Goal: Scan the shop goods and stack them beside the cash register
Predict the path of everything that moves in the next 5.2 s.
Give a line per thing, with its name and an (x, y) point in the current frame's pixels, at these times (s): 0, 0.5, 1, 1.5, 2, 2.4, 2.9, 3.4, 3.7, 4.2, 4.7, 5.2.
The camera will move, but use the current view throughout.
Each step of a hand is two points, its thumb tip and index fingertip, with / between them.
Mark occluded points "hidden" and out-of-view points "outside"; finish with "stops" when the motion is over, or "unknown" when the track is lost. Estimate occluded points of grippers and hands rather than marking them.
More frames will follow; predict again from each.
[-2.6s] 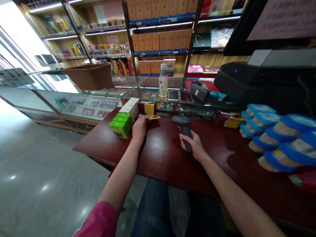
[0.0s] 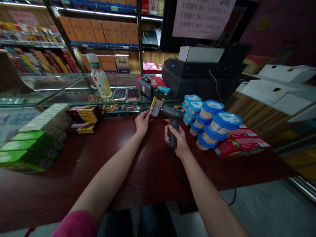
dark gray barcode scanner: (174, 122) (155, 133) (154, 133) (154, 134) (154, 134) (153, 135) (169, 127) (186, 122) (183, 121) (157, 134) (158, 134) (140, 136)
yellow and maroon flat packet: (157, 107) (133, 115) (133, 116) (93, 127) (88, 125) (83, 125) stops
yellow and maroon flat packet: hidden (175, 108) (175, 108) (175, 108) (175, 108) (175, 108) (175, 108) (175, 108) (167, 109) (138, 118) (139, 117) (101, 121)
left hand: (150, 113)/(152, 111) (131, 124)/(130, 123) (131, 124)/(131, 122) (77, 134)/(83, 126) (92, 137)/(92, 126) (92, 138)/(86, 126) (126, 136)/(128, 123) (169, 119)/(173, 108) (160, 113)/(164, 110) (133, 127)/(134, 124) (134, 127)/(134, 124) (84, 132)/(91, 124)
right hand: (168, 126)/(167, 123) (150, 140)/(148, 134) (149, 140)/(149, 134) (148, 142)/(150, 137) (148, 142)/(151, 139) (147, 142)/(151, 140) (161, 130)/(165, 126) (175, 124)/(181, 121) (172, 124)/(178, 121) (152, 140)/(152, 134) (153, 140)/(153, 136) (134, 142)/(135, 137)

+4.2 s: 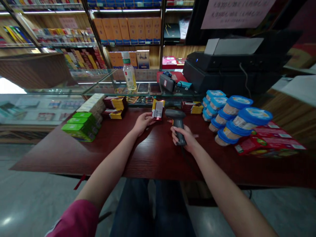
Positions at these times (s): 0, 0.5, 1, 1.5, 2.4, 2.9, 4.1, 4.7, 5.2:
dark gray barcode scanner: (178, 123) (179, 123) (162, 123) (154, 123) (156, 120) (176, 118) (196, 121) (160, 124) (159, 125)
yellow and maroon flat packet: (157, 110) (159, 109) (129, 110) (118, 111) (115, 111) stops
yellow and maroon flat packet: (192, 103) (192, 103) (192, 103) (192, 103) (192, 103) (192, 103) (165, 104) (142, 108) (143, 109)
left hand: (154, 117)/(155, 114) (155, 117)/(155, 114) (117, 116)/(122, 111) (114, 120)/(113, 110) (120, 120)/(116, 112) (147, 124)/(152, 113) (159, 109)/(160, 107) (140, 116)/(138, 113) (140, 117)/(139, 114)
right hand: (173, 127)/(172, 123) (174, 128)/(174, 125) (157, 128)/(157, 124) (152, 126)/(148, 121) (154, 123)/(151, 119) (176, 115)/(170, 116) (197, 120)/(189, 120) (156, 123)/(155, 125) (154, 123)/(154, 126)

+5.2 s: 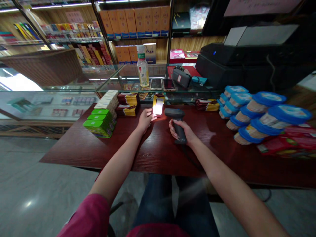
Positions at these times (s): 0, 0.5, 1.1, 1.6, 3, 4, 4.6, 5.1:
dark gray barcode scanner: (178, 122) (178, 123) (175, 123) (176, 123) (216, 115) (199, 125) (196, 126) (167, 124)
yellow and maroon flat packet: (158, 105) (150, 103) (128, 109) (127, 108) (127, 105) (127, 105) (127, 105) hidden
yellow and maroon flat packet: (207, 101) (207, 101) (207, 101) (207, 101) (207, 101) (178, 106) (166, 105) (131, 107)
left hand: (155, 114)/(153, 110) (144, 110)/(145, 106) (120, 114)/(125, 110) (133, 117)/(130, 109) (199, 108)/(206, 100) (171, 113)/(171, 111) (160, 112)/(161, 108) (126, 112)/(130, 108)
right hand: (174, 121)/(172, 124) (174, 121)/(171, 123) (173, 121)/(169, 124) (172, 121)/(168, 124) (211, 112)/(210, 114) (194, 123)/(190, 125) (193, 125)/(186, 126) (164, 123)/(160, 125)

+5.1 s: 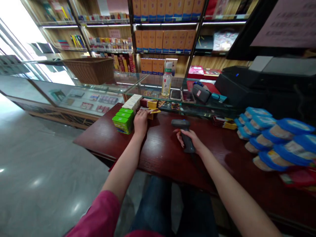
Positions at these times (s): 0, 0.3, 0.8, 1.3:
dark gray barcode scanner: (184, 132) (188, 132) (188, 132) (196, 130)
left hand: (147, 114)/(151, 112) (144, 115)/(146, 109) (149, 121)/(151, 111) (158, 123)/(162, 113)
right hand: (182, 131)/(177, 132) (185, 130)/(179, 131) (185, 130)/(179, 131) (195, 127)/(186, 125)

